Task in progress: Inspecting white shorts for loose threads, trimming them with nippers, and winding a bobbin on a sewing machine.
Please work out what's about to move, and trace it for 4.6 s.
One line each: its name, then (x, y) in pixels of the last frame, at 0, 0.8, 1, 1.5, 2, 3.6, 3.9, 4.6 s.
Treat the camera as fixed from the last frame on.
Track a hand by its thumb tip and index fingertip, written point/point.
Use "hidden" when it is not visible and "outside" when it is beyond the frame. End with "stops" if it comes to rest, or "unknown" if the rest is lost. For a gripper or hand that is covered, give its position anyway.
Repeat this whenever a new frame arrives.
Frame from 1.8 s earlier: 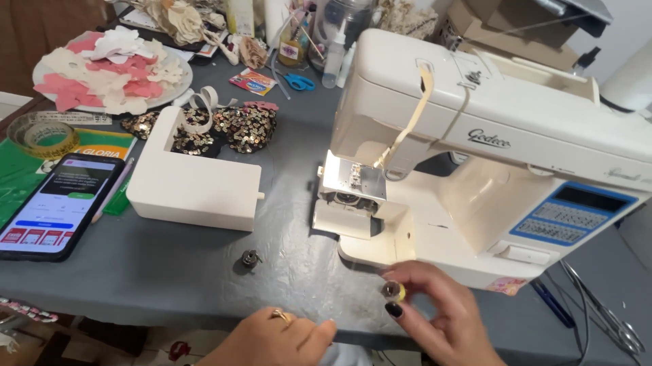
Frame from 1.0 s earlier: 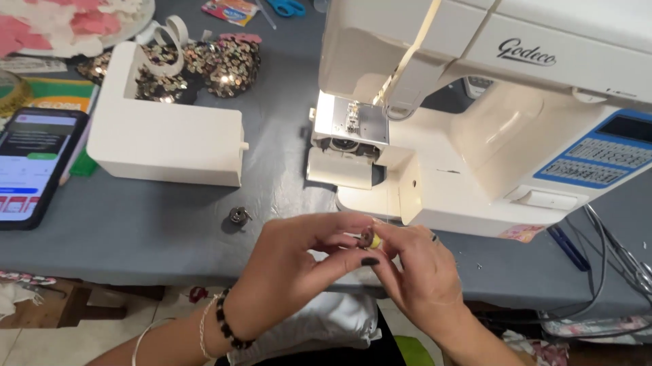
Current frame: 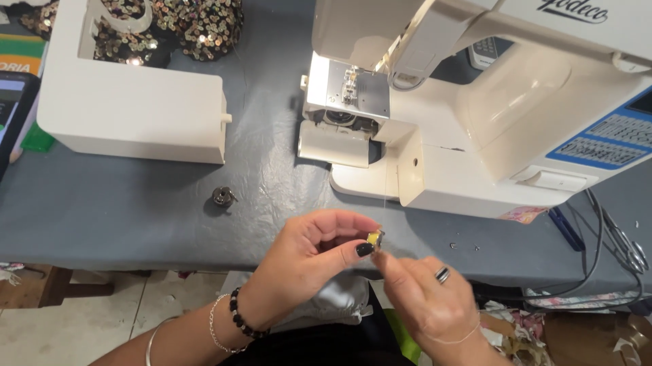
metal bobbin with yellow thread: (375, 240) (374, 251) (376, 254) (383, 252) (400, 253) (401, 251) (390, 303) hidden
left hand: (366, 247)/(377, 230) (363, 258)/(376, 240) (366, 261)/(378, 244) (376, 258)/(385, 242) (390, 256)/(400, 241) (397, 261)/(387, 239) (391, 309)/(400, 233) outside
right hand: (398, 263)/(382, 250) (397, 283)/(377, 265) (400, 283)/(376, 263) (401, 232)/(404, 226) (407, 243)/(413, 235) (404, 256)/(400, 235) (390, 297)/(385, 298) outside

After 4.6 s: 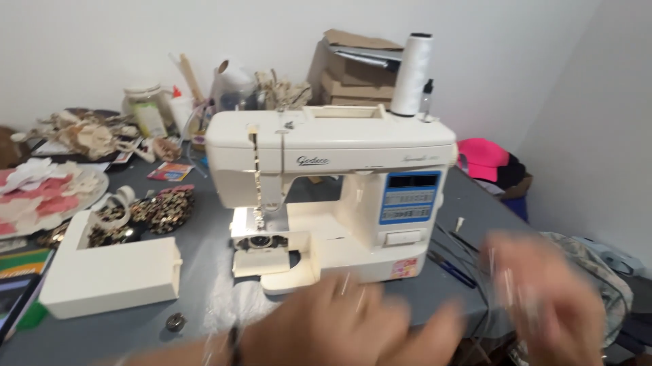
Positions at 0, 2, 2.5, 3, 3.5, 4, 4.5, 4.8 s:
left hand: (409, 305)/(444, 299) (402, 110)/(412, 99) (399, 108)/(402, 110) (393, 116)/(389, 133) (384, 125)/(382, 139) (383, 127)/(383, 139) (397, 125)/(393, 140) (394, 122)/(392, 137)
right hand: (520, 294)/(501, 290) (463, 129)/(439, 142) (450, 137)/(428, 135) (446, 155)/(437, 128) (461, 172)/(453, 149) (430, 108)/(424, 106) (448, 102)/(433, 109) (453, 114)/(438, 125)

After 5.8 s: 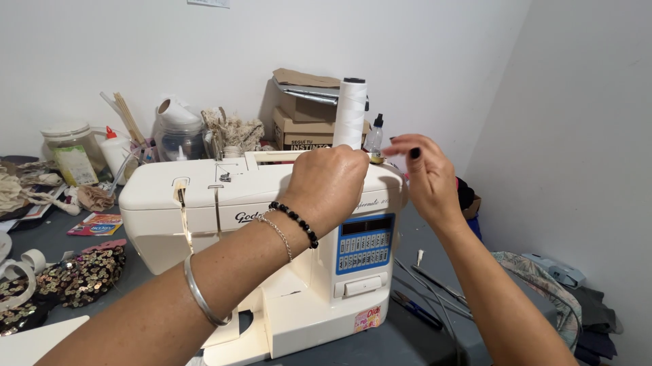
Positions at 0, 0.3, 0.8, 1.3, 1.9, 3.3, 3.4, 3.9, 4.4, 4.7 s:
left hand: (347, 167)/(346, 181) (352, 167)/(348, 183) (350, 167)/(343, 186) (349, 170)/(341, 187) (358, 193)/(347, 178) (381, 196)/(358, 172) (383, 196)/(360, 172) (364, 175)/(346, 183) (334, 163)/(326, 187) (327, 169)/(325, 188)
right hand: (415, 142)/(386, 147) (411, 132)/(375, 146) (423, 130)/(385, 149) (423, 125)/(388, 154) (417, 128)/(387, 134) (405, 123)/(377, 146) (414, 123)/(391, 162) (402, 133)/(377, 143) (426, 117)/(388, 150) (401, 127)/(375, 149)

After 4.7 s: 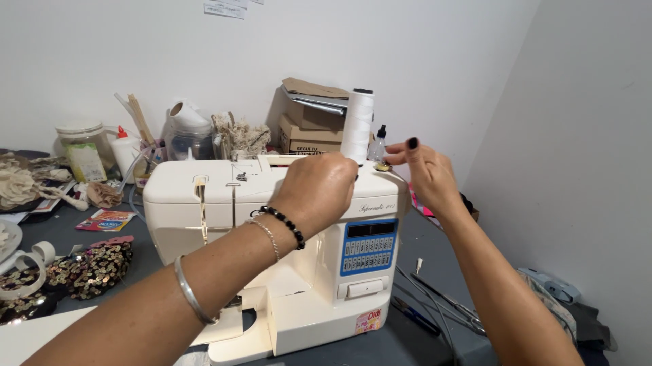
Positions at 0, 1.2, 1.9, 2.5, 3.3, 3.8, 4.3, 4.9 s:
left hand: (340, 172)/(337, 190) (358, 197)/(364, 213) (335, 192)/(346, 203) (343, 192)/(348, 184) (273, 227)/(278, 224) (239, 307)/(248, 311) (318, 362)/(337, 349) (425, 340)/(435, 357)
right hand: (410, 136)/(384, 156) (384, 161)/(374, 158) (403, 147)/(380, 155) (401, 146)/(395, 165) (384, 156)/(384, 163) (390, 155)/(381, 163) (397, 154)/(385, 160) (404, 158)/(387, 161)

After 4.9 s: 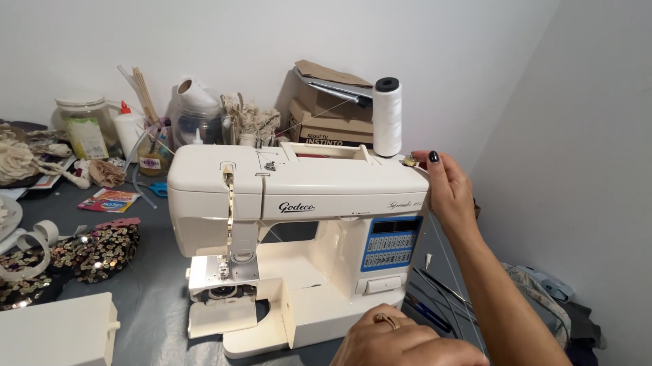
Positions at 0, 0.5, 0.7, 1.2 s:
left hand: (479, 355)/outside (464, 337)/(470, 353) (419, 361)/outside (413, 336)/outside
right hand: (434, 157)/(413, 159) (434, 165)/(416, 161) (435, 179)/(422, 165) (435, 209)/(429, 195)

